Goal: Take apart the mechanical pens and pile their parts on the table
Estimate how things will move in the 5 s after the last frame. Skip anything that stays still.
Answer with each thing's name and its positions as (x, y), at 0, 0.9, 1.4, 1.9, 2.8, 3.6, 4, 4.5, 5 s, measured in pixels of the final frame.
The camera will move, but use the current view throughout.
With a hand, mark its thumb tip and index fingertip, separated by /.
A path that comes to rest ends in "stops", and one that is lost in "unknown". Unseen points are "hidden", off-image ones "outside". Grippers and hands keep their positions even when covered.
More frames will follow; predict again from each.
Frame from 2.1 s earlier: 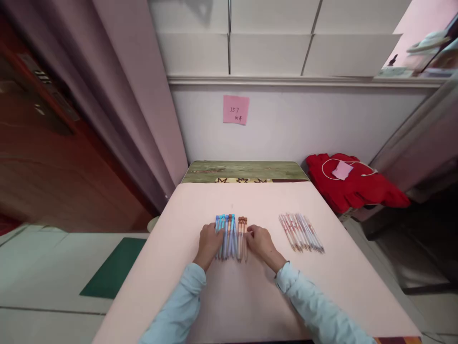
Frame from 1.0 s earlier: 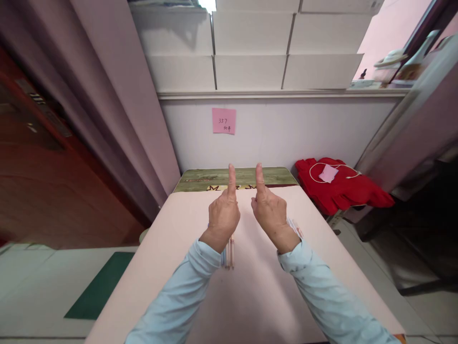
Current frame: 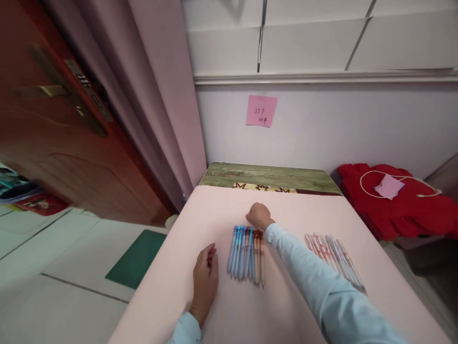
bunch of blue and peach pens: (246, 254) (246, 254) (246, 239) (239, 237) (238, 239) (236, 239) stops
left hand: (216, 254)/(214, 246) (216, 254)/(216, 247) (256, 253)/(238, 230) (247, 251)/(231, 234) (246, 253)/(230, 237) (239, 252)/(228, 235) (239, 251)/(225, 236) stops
right hand: (251, 216)/(252, 213) (245, 209)/(246, 214) (259, 251)/(252, 257) (252, 242)/(251, 253) (234, 219)/(233, 219) (240, 218)/(238, 218) (240, 230)/(236, 224) (240, 224)/(238, 225) (243, 231)/(240, 230)

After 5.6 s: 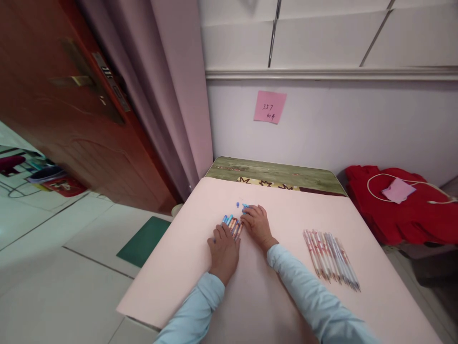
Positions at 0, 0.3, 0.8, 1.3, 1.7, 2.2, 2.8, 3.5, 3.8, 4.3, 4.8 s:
bunch of blue and peach pens: (233, 227) (232, 227) (233, 228) (233, 228) (230, 235) (228, 238) (229, 238) (232, 246) (228, 247) stops
peach mechanical pen: hidden hidden hidden hidden hidden hidden hidden (225, 232) (224, 232) (218, 209) (228, 202)
left hand: (235, 237)/(225, 224) (235, 237)/(225, 224) (236, 237)/(225, 224) (237, 238)/(226, 223) (229, 231)/(222, 231) (232, 235)/(224, 231) (230, 230)/(223, 231) (225, 236)/(223, 236) (219, 240)/(221, 239) (220, 209)/(218, 208) (224, 198)/(228, 194)
right hand: (244, 218)/(240, 219) (245, 220)/(240, 220) (245, 219)/(240, 218) (249, 218)/(253, 208) (249, 216)/(252, 209) (234, 236)/(235, 242) (237, 239)/(237, 245) (242, 244)/(246, 252) (250, 232)/(250, 236) (236, 212)/(236, 216) (233, 205)/(231, 214)

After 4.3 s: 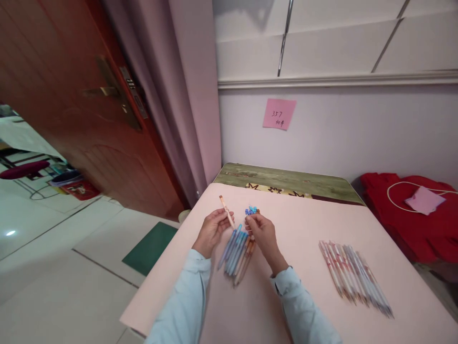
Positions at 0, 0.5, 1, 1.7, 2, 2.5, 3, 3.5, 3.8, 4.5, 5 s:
peach mechanical pen: (228, 213) (237, 206) (239, 206) (241, 203) (241, 203) (239, 200) (240, 200) (243, 205) (241, 203) (233, 207) (240, 204)
left hand: (230, 214)/(228, 212) (234, 202)/(238, 199) (237, 202)/(239, 202) (240, 198)/(246, 199) (240, 199)/(245, 202) (243, 198)/(245, 201) (244, 200)/(246, 202) (244, 200)/(248, 204) (242, 199)/(243, 201) (234, 202)/(233, 206) (244, 202)/(243, 205)
right hand: (247, 217)/(246, 222) (244, 209)/(241, 220) (244, 206)/(241, 219) (245, 205)/(242, 217) (246, 205)/(241, 215) (245, 204)/(243, 221) (244, 205)/(246, 216) (247, 203)/(244, 218) (243, 209)/(251, 214) (264, 219)/(266, 224) (247, 216)/(252, 221)

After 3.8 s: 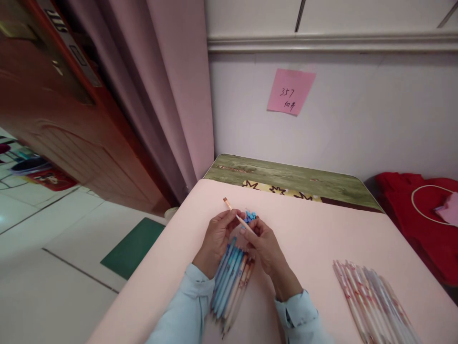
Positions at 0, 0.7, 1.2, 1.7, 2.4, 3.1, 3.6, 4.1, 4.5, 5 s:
peach mechanical pen: (238, 218) (228, 219) (237, 216) (226, 218) (229, 220) (227, 219) (230, 221) (238, 218) (246, 228) (246, 233)
pile of small pen toppers: (250, 217) (250, 217) (250, 217) (250, 217) (247, 222) (250, 220) (250, 220) (248, 220) (259, 228) (263, 233)
left hand: (239, 212)/(240, 214) (228, 211)/(227, 215) (242, 214)/(240, 216) (231, 223)/(230, 227) (226, 225)/(226, 226) (223, 222)/(227, 223) (229, 223)/(230, 220) (233, 222)/(235, 218) (240, 224)/(242, 221) (226, 233)/(228, 231)
right hand: (240, 228)/(251, 232) (267, 235)/(269, 242) (245, 233)/(251, 239) (249, 230)/(250, 236) (253, 217)/(250, 213) (241, 241)/(237, 242) (277, 244)/(277, 254) (241, 227)/(241, 212) (254, 231)/(253, 217) (291, 262)/(284, 260)

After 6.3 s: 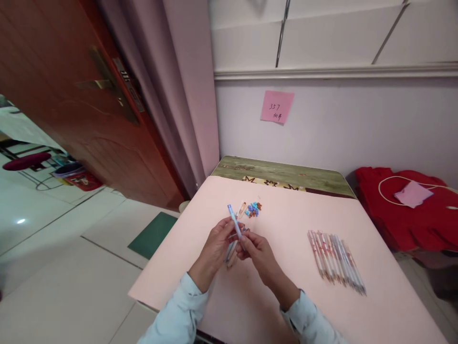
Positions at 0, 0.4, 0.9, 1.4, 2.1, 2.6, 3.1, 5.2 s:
lavender-blue mechanical pen: (235, 223) (238, 232) (234, 237) (239, 226) (229, 207) (234, 200) (237, 195) (238, 207)
left hand: (236, 222)/(238, 223) (236, 226)/(245, 226) (235, 225)/(235, 230) (239, 218)/(240, 223) (231, 202)/(231, 205) unknown
right hand: (240, 235)/(236, 244) (245, 239)/(241, 251) (240, 236)/(236, 254) (243, 235)/(241, 244) (248, 226)/(244, 233) (252, 216)/(252, 219) (251, 214)/(251, 216) (240, 213)/(242, 215)

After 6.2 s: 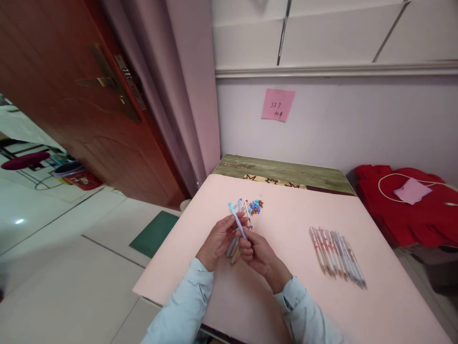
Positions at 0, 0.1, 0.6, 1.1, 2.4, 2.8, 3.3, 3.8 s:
light blue mechanical pen: (238, 221) (238, 223) (235, 221) (236, 218) (228, 200) (232, 197) (227, 195) (230, 200)
left hand: (236, 217)/(242, 216) (236, 218)/(242, 218) (237, 219)/(241, 223) (239, 215)/(241, 220) (231, 196)/(230, 199) (235, 194)/(233, 196) (231, 197)/(228, 202) (230, 206)/(228, 206)
right hand: (242, 226)/(237, 236) (242, 230)/(237, 238) (235, 231)/(238, 243) (238, 228)/(240, 234) (248, 218)/(247, 225) (247, 207)/(248, 210) (249, 212)/(250, 218) (250, 212)/(251, 218)

